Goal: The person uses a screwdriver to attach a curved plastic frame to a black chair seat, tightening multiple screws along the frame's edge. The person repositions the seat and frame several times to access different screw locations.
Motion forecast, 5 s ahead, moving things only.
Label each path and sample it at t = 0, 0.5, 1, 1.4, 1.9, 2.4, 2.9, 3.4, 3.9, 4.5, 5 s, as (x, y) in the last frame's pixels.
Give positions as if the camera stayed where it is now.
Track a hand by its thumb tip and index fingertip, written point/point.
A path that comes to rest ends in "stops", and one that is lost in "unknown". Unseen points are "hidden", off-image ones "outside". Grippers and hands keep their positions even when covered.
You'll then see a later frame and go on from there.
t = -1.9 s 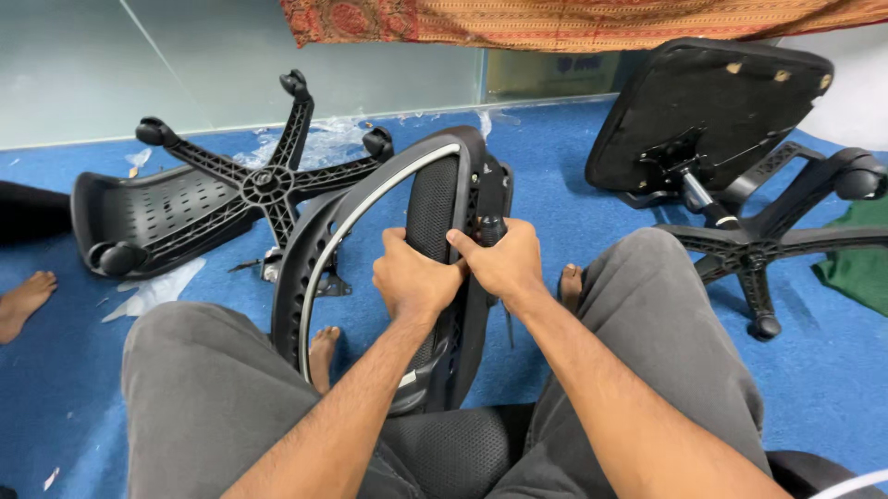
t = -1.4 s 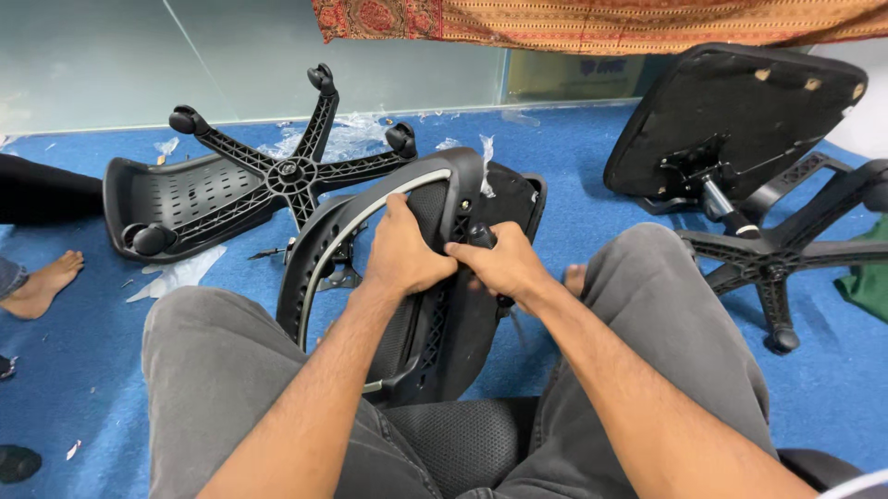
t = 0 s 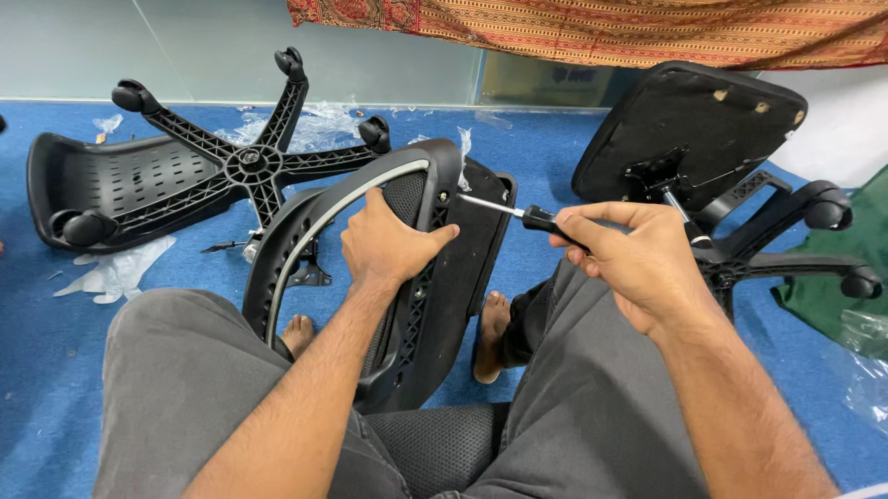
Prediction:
black-handled screwdriver: (536, 219) (527, 219) (529, 217) (521, 223) (527, 222) (532, 212) (530, 202) (527, 209) (523, 200) (531, 197) (532, 207)
left hand: (452, 232)/(378, 191) (455, 234)/(382, 202) (455, 234)/(382, 193) (455, 237)/(385, 190) (454, 234)/(382, 191) (457, 239)/(404, 134) (456, 238)/(399, 138) (453, 236)/(391, 136) (454, 235)/(394, 136) (458, 237)/(400, 138) (458, 238)/(402, 139)
right hand: (566, 219)/(558, 219) (562, 211)/(550, 223) (553, 211)/(552, 243) (544, 217)/(564, 230) (557, 211)/(554, 235) (563, 201)/(567, 223) (569, 182)/(566, 209) (557, 187)/(557, 221) (549, 197)/(572, 168) (552, 179)/(554, 191) (577, 217)/(573, 210)

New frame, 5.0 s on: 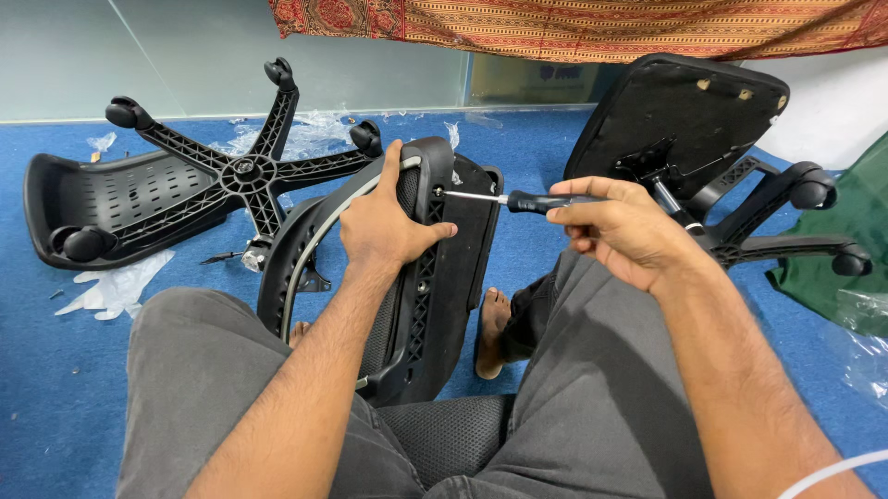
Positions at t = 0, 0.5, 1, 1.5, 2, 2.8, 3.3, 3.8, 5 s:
black-handled screwdriver: (524, 202) (523, 218) (523, 228) (525, 225) (524, 232) (526, 221) (529, 217) (546, 241) (483, 216)
right hand: (568, 210)/(563, 204) (548, 206)/(550, 214) (552, 220)/(547, 242) (563, 222)/(548, 231) (552, 222)/(538, 251) (577, 202)/(557, 225) (582, 177)/(561, 217) (574, 162)/(553, 194) (440, 196)/(454, 198)

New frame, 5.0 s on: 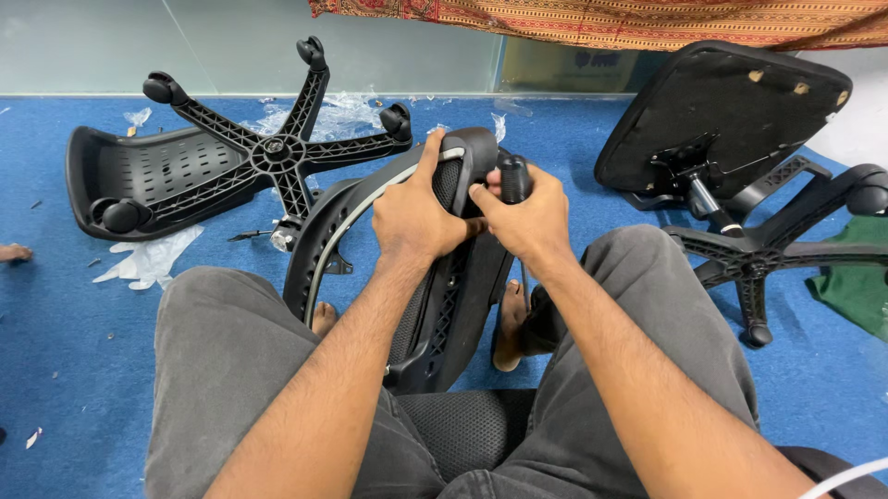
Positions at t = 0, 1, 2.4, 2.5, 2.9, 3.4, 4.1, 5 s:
black-handled screwdriver: (518, 208) (519, 220) (513, 247) (513, 244) (511, 244) (504, 245) (509, 241) (547, 236)
black padded mesh chair seat: (463, 277) (462, 279) (461, 277) (461, 277) (460, 277) (459, 278) (467, 299) (480, 294)
curved black plastic armrest frame: (388, 255) (389, 257) (389, 255) (389, 255) (389, 255) (388, 257) (390, 254) (407, 251)
left hand: (488, 225)/(438, 127) (487, 228)/(439, 125) (483, 227)/(438, 127) (486, 226)/(439, 126) (489, 225)/(438, 126) (482, 224)/(436, 130) (533, 253)/(504, 224) (551, 266)/(488, 182)
right hand: (475, 186)/(488, 188) (486, 189)/(491, 202) (483, 188)/(491, 196) (476, 191)/(489, 190) (477, 192)/(486, 198) (478, 186)/(483, 195) (442, 197)/(465, 212) (503, 155)/(507, 183)

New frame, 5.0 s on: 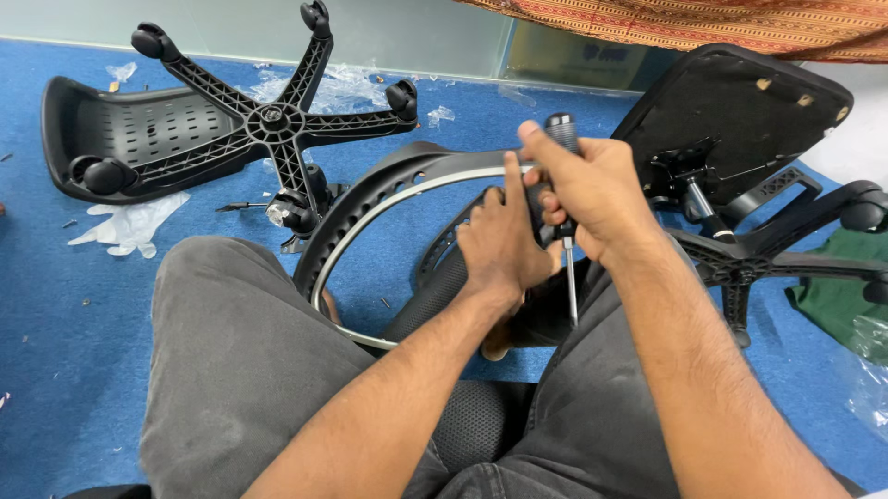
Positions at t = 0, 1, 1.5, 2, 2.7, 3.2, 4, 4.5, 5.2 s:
black-handled screwdriver: (566, 222) (528, 250) (555, 252) (602, 252) (598, 252) (592, 247) (588, 237) (586, 241) (578, 242)
black padded mesh chair seat: (486, 277) (495, 266) (506, 258) (534, 261) (532, 259) (525, 258) (517, 248) stops
curved black plastic armrest frame: (413, 229) (463, 241) (494, 237) (517, 170) (442, 172) (392, 198) (373, 171) (372, 167) (472, 216)
curved black plastic armrest frame: (441, 247) (482, 200) (501, 178) (484, 223) (479, 215) (469, 215) (456, 200) (454, 204) (470, 210)
left hand: (560, 254)/(503, 163) (511, 223)/(424, 143) (459, 209)/(456, 212) (410, 197)/(397, 194) (361, 234)/(351, 236) (362, 248)/(365, 255) (337, 247)/(340, 246) (337, 238)/(333, 238) (402, 235)/(406, 242)
right hand: (530, 133)/(529, 164) (537, 177)/(515, 200) (545, 167)/(549, 201) (577, 182)/(625, 198) (575, 184)/(616, 197) (567, 179)/(612, 192) (567, 169)/(595, 172) (567, 173)/(588, 176) (551, 172)/(611, 182)

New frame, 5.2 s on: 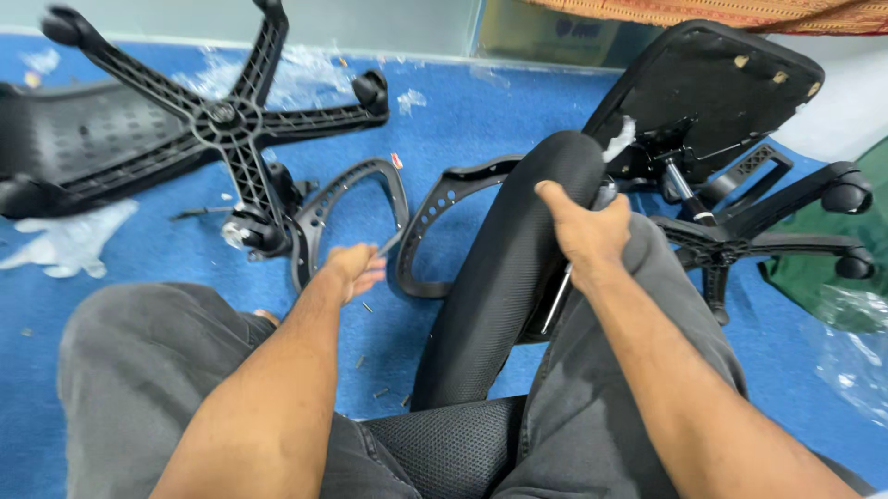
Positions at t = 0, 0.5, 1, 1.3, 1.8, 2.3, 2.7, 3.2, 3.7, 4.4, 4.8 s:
black-handled screwdriver: (574, 263) (568, 267) (474, 261) (510, 315) (531, 305) (509, 347) (530, 291) (485, 200) (482, 264) (488, 258) (516, 213)
black padded mesh chair seat: (508, 270) (517, 286) (445, 267) (441, 273) (463, 254) (467, 279) (458, 278) (455, 283) (447, 280) (458, 293) (472, 291)
curved black plastic armrest frame: (451, 229) (475, 233) (473, 143) (461, 136) (510, 81) (499, 139) (454, 148) (449, 148) (450, 149) (478, 139) (507, 128)
left hand: (375, 247)/(380, 254) (478, 80)/(476, 125) (485, 136)/(437, 148) (441, 154)/(410, 156) (504, 159)/(484, 152) (481, 241)/(437, 212) (464, 310)/(405, 254) (455, 313)/(408, 261) (454, 312)/(416, 277) (506, 173)/(467, 162) (527, 174)/(486, 165)
right hand: (542, 186)/(609, 192) (505, 225)/(579, 215) (424, 295)/(474, 244) (469, 258)/(476, 262) (535, 221)/(507, 244) (481, 278)/(484, 304) (505, 212)/(514, 253) (418, 204)/(481, 209) (429, 218)/(489, 212) (437, 218)/(498, 210) (460, 210)/(516, 196)

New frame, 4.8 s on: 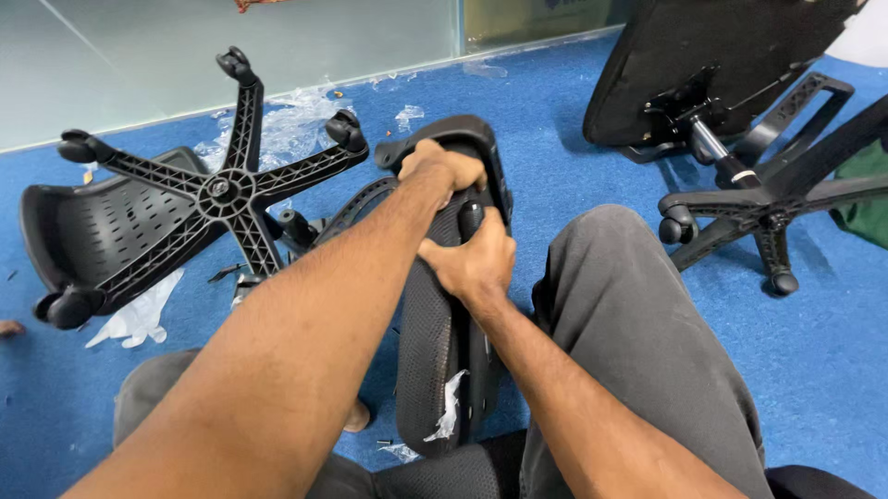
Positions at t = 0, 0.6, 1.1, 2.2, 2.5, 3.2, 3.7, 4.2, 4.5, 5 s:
black-handled screwdriver: (472, 229) (389, 298) (391, 335) (413, 297) (406, 313) (413, 315) (411, 321) (404, 316) (392, 333) (387, 343)
black padded mesh chair seat: (447, 312) (413, 318) (375, 359) (385, 351) (378, 351) stops
curved black plastic armrest frame: (450, 146) (389, 180) (315, 243) (318, 273) (311, 273) (306, 282) (307, 281) (303, 286) (298, 280) (300, 278)
left hand: (484, 184)/(447, 181) (386, 259)/(349, 231) (291, 274)/(306, 283) (281, 298)/(292, 302) (282, 298)/(248, 301) (317, 351)/(282, 284) (320, 344)/(281, 280) (328, 356)/(276, 284) (324, 352)/(274, 284) (322, 351)/(275, 285)
right hand: (411, 240)/(472, 210) (347, 334)/(384, 299) (345, 284)/(351, 297) (438, 269)/(438, 269) (436, 281)/(432, 284) (436, 286)/(437, 290) (436, 289)/(435, 299) (457, 250)/(438, 317) (415, 316)/(426, 310) (409, 347)/(401, 305)

